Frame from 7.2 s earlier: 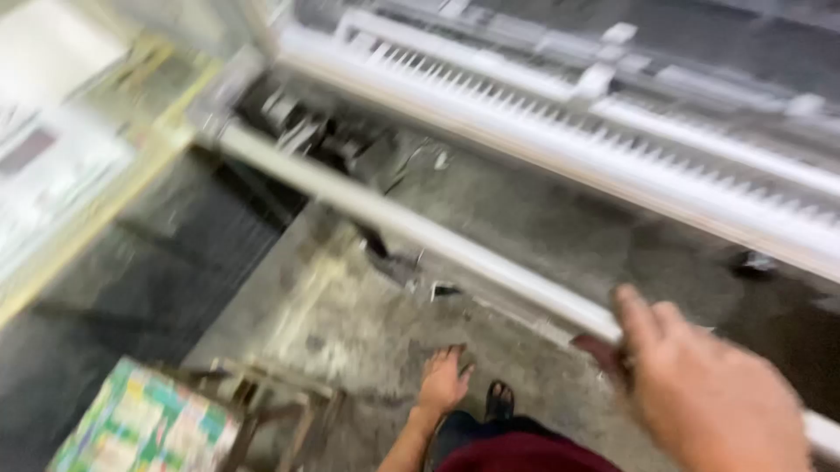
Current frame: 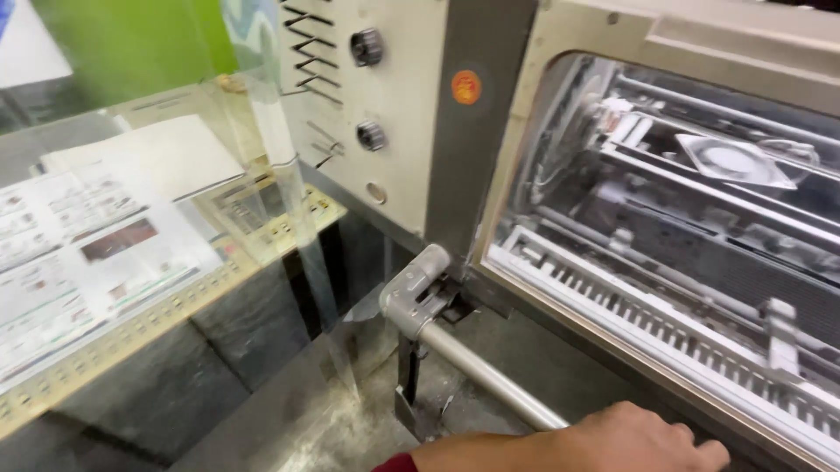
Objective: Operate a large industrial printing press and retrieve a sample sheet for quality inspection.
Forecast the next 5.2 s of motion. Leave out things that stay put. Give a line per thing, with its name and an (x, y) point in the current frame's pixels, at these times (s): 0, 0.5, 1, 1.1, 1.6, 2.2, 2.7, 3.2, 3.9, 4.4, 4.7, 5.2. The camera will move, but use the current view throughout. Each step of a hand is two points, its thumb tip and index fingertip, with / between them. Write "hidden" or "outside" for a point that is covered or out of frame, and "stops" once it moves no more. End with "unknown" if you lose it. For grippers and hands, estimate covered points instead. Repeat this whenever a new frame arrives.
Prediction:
left hand: outside/(693, 457) outside/(647, 436) outside/(656, 441) outside/(661, 434) outside/(665, 423) outside/(665, 414) outside/(666, 425) outside/(669, 425) outside/(657, 419) (644, 471)/(636, 406) (620, 452)/(619, 396) (625, 452)/(624, 394)

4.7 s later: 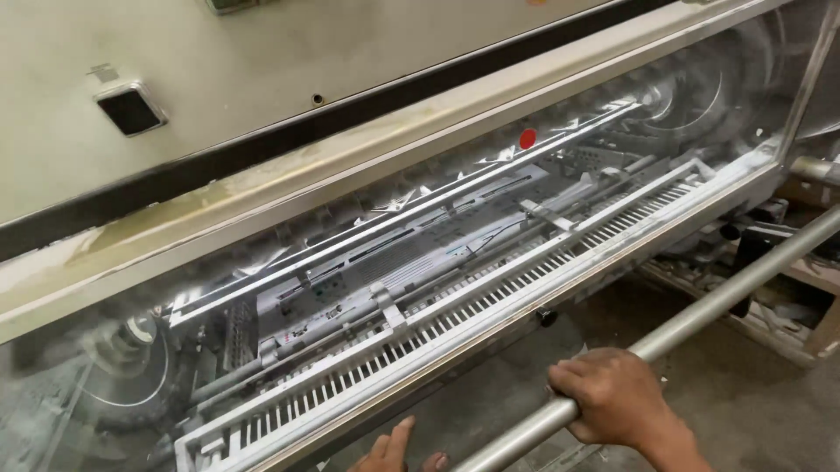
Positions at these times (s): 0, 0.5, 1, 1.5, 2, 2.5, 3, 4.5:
left hand: (441, 456)/(409, 417) (440, 455)/(407, 415) (437, 455)/(408, 420) outside/(414, 431) outside outside (179, 265)/(98, 219) (172, 281)/(101, 235)
right hand: (571, 404)/(562, 385) (566, 405)/(563, 390) (569, 407)/(559, 385) (559, 405)/(562, 398) (558, 407)/(550, 392) (545, 417)/(564, 420) (563, 442)/(574, 431) (508, 350)/(509, 339)

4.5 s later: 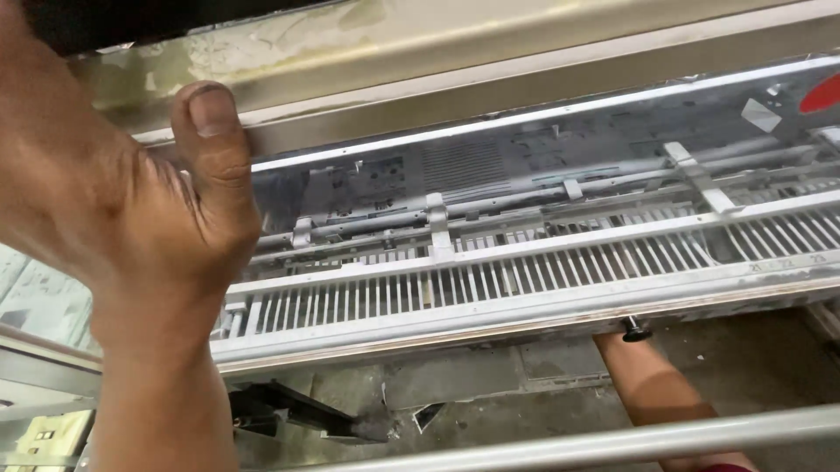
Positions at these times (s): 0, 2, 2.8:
left hand: (200, 141)/(74, 24) (376, 381)/(370, 366) unknown
right hand: (557, 287)/(562, 276) outside outside

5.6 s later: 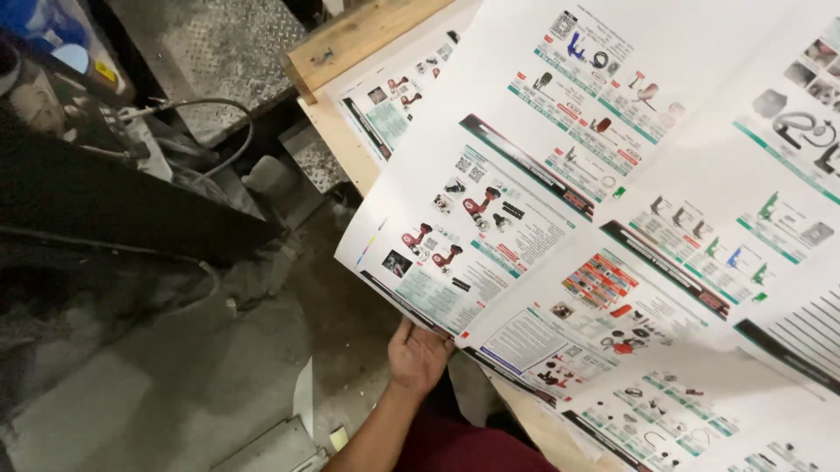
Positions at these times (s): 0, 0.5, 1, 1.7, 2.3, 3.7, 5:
large printed catalog sheet with teal product panels and a lined page: (689, 288) (625, 242) (624, 256) (655, 241) (662, 229) (660, 236) (660, 236)
left hand: (406, 310)/(437, 296) (392, 278)/(414, 266) (378, 273)/(403, 262) (340, 238)/(377, 221) (340, 209)/(343, 214) (440, 261)/(453, 269) (506, 338)/(456, 270)

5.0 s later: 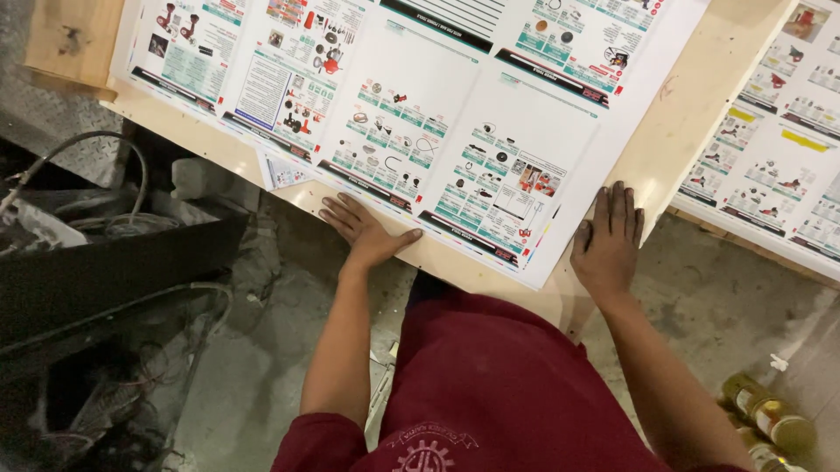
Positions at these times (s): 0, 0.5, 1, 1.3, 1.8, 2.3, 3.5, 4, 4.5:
left hand: (418, 231)/(336, 198) (419, 230)/(337, 197) (420, 230)/(337, 196) (421, 229)/(338, 198) (426, 228)/(344, 199) (435, 230)/(356, 192) stops
right hand: (585, 225)/(607, 190) (585, 227)/(605, 193) (583, 226)/(602, 191) (585, 222)/(602, 188) (566, 225)/(549, 187) (516, 260)/(506, 229) (536, 242)/(530, 210) (588, 207)/(612, 175) (584, 207)/(611, 175)

